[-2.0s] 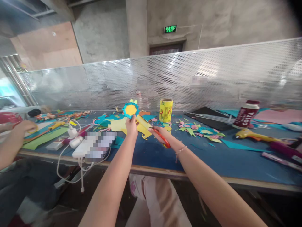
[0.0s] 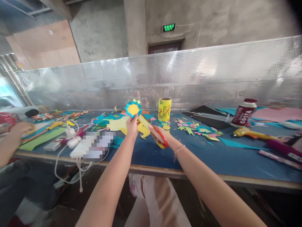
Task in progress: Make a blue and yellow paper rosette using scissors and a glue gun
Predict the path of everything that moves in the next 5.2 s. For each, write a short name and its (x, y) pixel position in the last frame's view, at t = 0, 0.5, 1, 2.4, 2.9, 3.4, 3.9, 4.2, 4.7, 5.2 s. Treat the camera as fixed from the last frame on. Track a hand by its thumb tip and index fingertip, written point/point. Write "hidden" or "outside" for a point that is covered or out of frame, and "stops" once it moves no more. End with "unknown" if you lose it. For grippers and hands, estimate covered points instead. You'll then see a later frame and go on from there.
blue and yellow paper rosette: (134, 110) (132, 110) (122, 111) (134, 109) (134, 109) (136, 109) (136, 110) (129, 111) (140, 110) (149, 113)
red and yellow scissors: (154, 131) (155, 131) (156, 132) (155, 131) (154, 131) (155, 131) (155, 131) (155, 131) (161, 124) (161, 123)
left hand: (139, 113)/(138, 115) (136, 114)/(136, 116) (127, 115)/(128, 117) (138, 114)/(137, 120) (138, 114)/(137, 120) (140, 114)/(140, 119) (140, 114)/(140, 117) (134, 114)/(133, 115) (143, 116)/(142, 116) (150, 119)/(149, 120)
right hand: (147, 126)/(150, 132) (147, 128)/(150, 133) (147, 127)/(151, 135) (148, 125)/(151, 132) (147, 127)/(149, 132) (148, 125)/(152, 132) (148, 126)/(153, 132) (147, 130)/(152, 131) (149, 123)/(157, 121) (150, 122)/(156, 122)

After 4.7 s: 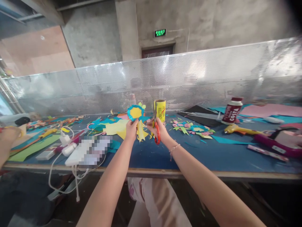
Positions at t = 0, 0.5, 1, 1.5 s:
blue and yellow paper rosette: (136, 113) (144, 116) stops
left hand: (139, 119)/(138, 119) (145, 121)/(145, 122) stops

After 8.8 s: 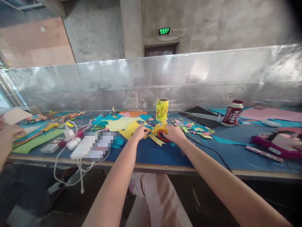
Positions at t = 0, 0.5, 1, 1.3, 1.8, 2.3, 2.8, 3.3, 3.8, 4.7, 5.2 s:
yellow glue gun: (159, 129) (159, 129) (160, 128) (160, 128) (160, 127) (160, 126) (164, 123) stops
right hand: (163, 132)/(165, 130) (164, 132)/(165, 129) (165, 131)/(166, 128) (165, 130)/(166, 127) (165, 130)/(166, 126) (165, 131)/(164, 126) (168, 128)/(171, 126) stops

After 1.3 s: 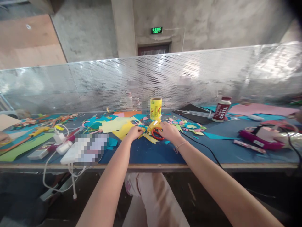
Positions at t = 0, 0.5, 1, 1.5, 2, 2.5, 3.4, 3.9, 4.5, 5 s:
yellow glue gun: (154, 127) (154, 126) (154, 125) (158, 122) (159, 122) (159, 122) (159, 122) (160, 122) (157, 126) (154, 125)
right hand: (159, 129)/(160, 126) (159, 129)/(160, 125) (158, 130)/(158, 125) (162, 126)/(165, 124) (162, 127)/(165, 124) (161, 127)/(165, 124) (161, 127)/(165, 125) (163, 127)/(166, 124) (160, 129)/(163, 127) (158, 129)/(160, 127)

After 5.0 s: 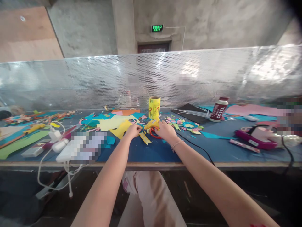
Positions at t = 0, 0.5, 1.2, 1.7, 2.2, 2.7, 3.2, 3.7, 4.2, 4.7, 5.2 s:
yellow glue gun: (152, 124) (152, 125) (152, 123) (156, 121) (157, 120) (157, 121) (153, 126) stops

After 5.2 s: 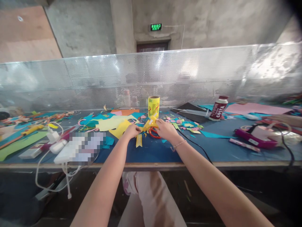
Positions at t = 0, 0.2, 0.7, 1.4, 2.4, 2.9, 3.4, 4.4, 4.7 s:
yellow glue gun: (151, 124) (151, 124) (152, 123) (157, 119) (158, 119) (158, 119) (157, 120) (155, 122) (155, 122)
left hand: (139, 132)/(141, 132) (139, 132)/(141, 131) (139, 133)/(141, 131) (140, 132)/(142, 134) (137, 128)/(135, 127) unknown
right hand: (156, 128)/(155, 123) (156, 128)/(155, 123) (157, 127)/(157, 122) (159, 124)/(163, 121) (160, 123)/(164, 121) (160, 124)/(164, 121) (159, 125)/(163, 123) (158, 126)/(162, 123) (157, 127)/(161, 124)

